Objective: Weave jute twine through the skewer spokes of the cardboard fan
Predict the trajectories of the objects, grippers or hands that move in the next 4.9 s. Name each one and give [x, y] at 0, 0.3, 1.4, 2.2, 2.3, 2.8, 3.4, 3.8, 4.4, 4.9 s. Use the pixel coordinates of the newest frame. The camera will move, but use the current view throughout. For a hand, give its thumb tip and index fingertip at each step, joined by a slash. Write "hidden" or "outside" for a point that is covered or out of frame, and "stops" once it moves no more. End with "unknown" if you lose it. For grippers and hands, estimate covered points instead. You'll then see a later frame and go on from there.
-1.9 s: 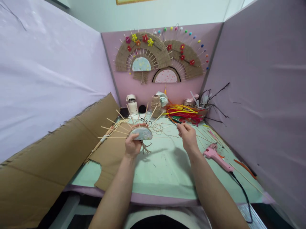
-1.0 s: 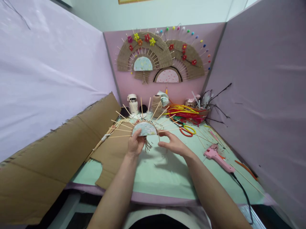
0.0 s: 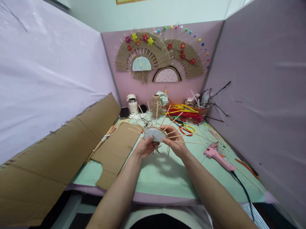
semicircular cardboard fan with skewer spokes: [154, 134] [155, 135] [144, 126] [151, 130] [151, 131] [149, 129] [144, 126] [145, 129] [154, 133] [155, 134]
strand of jute twine: [168, 148] [168, 149] [168, 136] [175, 124] [176, 124] [170, 134] [159, 135] [164, 138] [172, 149] [172, 150]
left hand: [153, 136]/[154, 132] [153, 135]/[155, 132] [143, 127]/[143, 126] [152, 132]/[148, 128] [153, 132]/[149, 128] [150, 130]/[146, 127] [143, 128]/[142, 126] [143, 130]/[145, 127] [154, 135]/[152, 130] [155, 136]/[153, 132]
right hand: [163, 139]/[162, 129] [162, 140]/[162, 131] [165, 128]/[166, 134] [188, 119]/[189, 118] [189, 119]/[189, 119] [173, 125]/[172, 126] [161, 139]/[160, 142] [157, 146]/[157, 130] [168, 132]/[167, 131] [167, 134]/[168, 131]

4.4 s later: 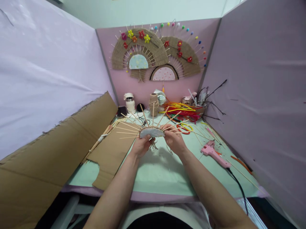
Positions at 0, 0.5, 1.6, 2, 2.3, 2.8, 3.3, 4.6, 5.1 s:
semicircular cardboard fan with skewer spokes: [152, 132] [152, 133] [146, 128] [152, 134] [154, 134] [156, 132] [155, 130] [156, 128] [153, 127]
strand of jute twine: [169, 148] [170, 148] [164, 139] [162, 144] [161, 146] [157, 147] [156, 143] [160, 134] [158, 136]
left hand: [151, 134]/[150, 129] [152, 135]/[150, 131] [144, 128]/[144, 126] [150, 132]/[151, 131] [155, 133]/[155, 136] [153, 134]/[155, 130] [156, 136]/[152, 125] [152, 132]/[153, 125] [150, 132]/[151, 125]
right hand: [165, 131]/[164, 130] [164, 132]/[165, 130] [160, 129]/[160, 131] [158, 132]/[158, 134] [157, 134]/[158, 135] [159, 132]/[160, 134] [159, 132]/[160, 135] [162, 129]/[163, 133] [163, 137]/[161, 137]

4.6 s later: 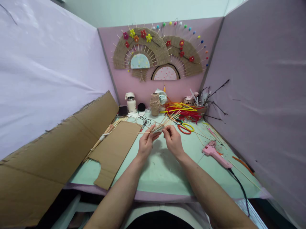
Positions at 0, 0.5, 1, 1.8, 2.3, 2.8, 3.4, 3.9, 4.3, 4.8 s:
semicircular cardboard fan with skewer spokes: [157, 128] [154, 126] [149, 123] [121, 127] [61, 133] [111, 122] [143, 122] [139, 123] [139, 123] [142, 121]
strand of jute twine: [162, 134] [160, 135] [158, 137] [155, 130] [152, 135] [156, 162] [156, 152] [154, 149] [160, 153] [162, 148]
left hand: [154, 132]/[155, 124] [152, 132]/[152, 125] [148, 133]/[149, 124] [106, 129]/[109, 123] [40, 141]/[36, 133] [99, 127]/[102, 119] [140, 130]/[141, 121] [139, 130]/[140, 122] [141, 131]/[143, 123] [141, 132]/[142, 123]
right hand: [163, 129]/[164, 132] [165, 136]/[162, 137] [165, 144]/[162, 142] [173, 122]/[171, 124] [237, 113]/[229, 116] [189, 123]/[190, 116] [144, 138]/[145, 136] [154, 139]/[149, 140] [165, 137]/[160, 139] [167, 123]/[165, 130]

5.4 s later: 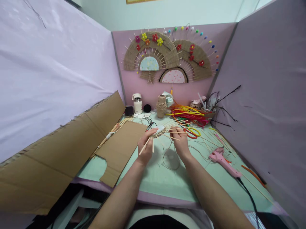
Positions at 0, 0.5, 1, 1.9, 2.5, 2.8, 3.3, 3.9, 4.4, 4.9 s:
semicircular cardboard fan with skewer spokes: [159, 130] [154, 130] [152, 129] [150, 127] [152, 131] [151, 131] [148, 132] [144, 131] [142, 131] [149, 131]
strand of jute twine: [169, 149] [168, 149] [168, 147] [174, 143] [173, 148] [173, 149] [173, 150] [175, 145] [175, 143] [170, 147]
left hand: [152, 137]/[157, 131] [155, 133]/[153, 128] [152, 131]/[152, 128] [150, 132]/[148, 128] [149, 129]/[147, 129] [150, 130]/[148, 129] [149, 129]/[145, 130] [150, 130]/[145, 130] [148, 129]/[143, 129] [142, 127]/[140, 130]
right hand: [171, 126]/[171, 133] [172, 125]/[171, 132] [175, 125]/[172, 132] [180, 124]/[177, 130] [172, 126]/[171, 132] [171, 126]/[170, 133] [169, 128]/[168, 134] [178, 128]/[176, 132] [175, 126]/[174, 131] [166, 132]/[166, 137]

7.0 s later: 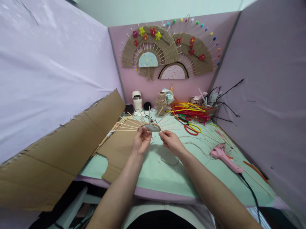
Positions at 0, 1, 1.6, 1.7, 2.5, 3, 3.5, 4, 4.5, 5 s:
semicircular cardboard fan with skewer spokes: [151, 128] [153, 129] [153, 130] [154, 131] [161, 137] [150, 129] [146, 128] [145, 129] [143, 129] [148, 132]
strand of jute twine: [164, 155] [170, 161] [172, 146] [172, 146] [178, 143] [174, 140] [168, 134] [167, 136] [166, 135] [175, 140]
left hand: [141, 126]/[141, 128] [150, 130]/[149, 120] [152, 131]/[149, 123] [153, 132]/[150, 123] [163, 140]/[164, 132] [149, 131]/[147, 122] [143, 129]/[141, 119] [140, 130]/[141, 118] [138, 130]/[138, 119] [144, 132]/[145, 122]
right hand: [158, 132]/[161, 135] [160, 129]/[163, 134] [168, 126]/[168, 132] [172, 123]/[171, 128] [189, 115]/[183, 113] [178, 120]/[177, 122] [170, 132]/[168, 135] [167, 135]/[166, 139] [168, 134]/[166, 138] [179, 119]/[179, 123]

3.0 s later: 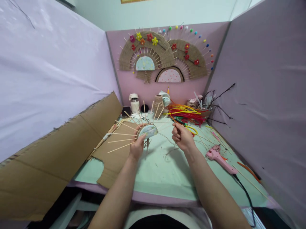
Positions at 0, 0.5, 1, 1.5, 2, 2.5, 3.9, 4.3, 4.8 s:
semicircular cardboard fan with skewer spokes: [147, 132] [143, 131] [142, 132] [140, 132] [145, 135] [149, 138] [143, 133] [144, 134] [141, 132]
strand of jute twine: [171, 142] [165, 136] [164, 139] [163, 137] [172, 142] [176, 144] [160, 158] [160, 162] [160, 163]
left hand: [146, 133]/[144, 125] [140, 132]/[138, 122] [137, 132]/[138, 121] [135, 133]/[135, 122] [141, 135]/[142, 125] [146, 139]/[148, 129] [138, 133]/[139, 122] [148, 139]/[146, 123] [143, 136]/[144, 123]
right hand: [175, 123]/[174, 125] [167, 135]/[165, 138] [164, 137]/[163, 141] [165, 136]/[163, 140] [176, 121]/[175, 125] [180, 120]/[177, 123] [153, 137]/[153, 139] [154, 137]/[154, 139] [152, 140]/[151, 140]

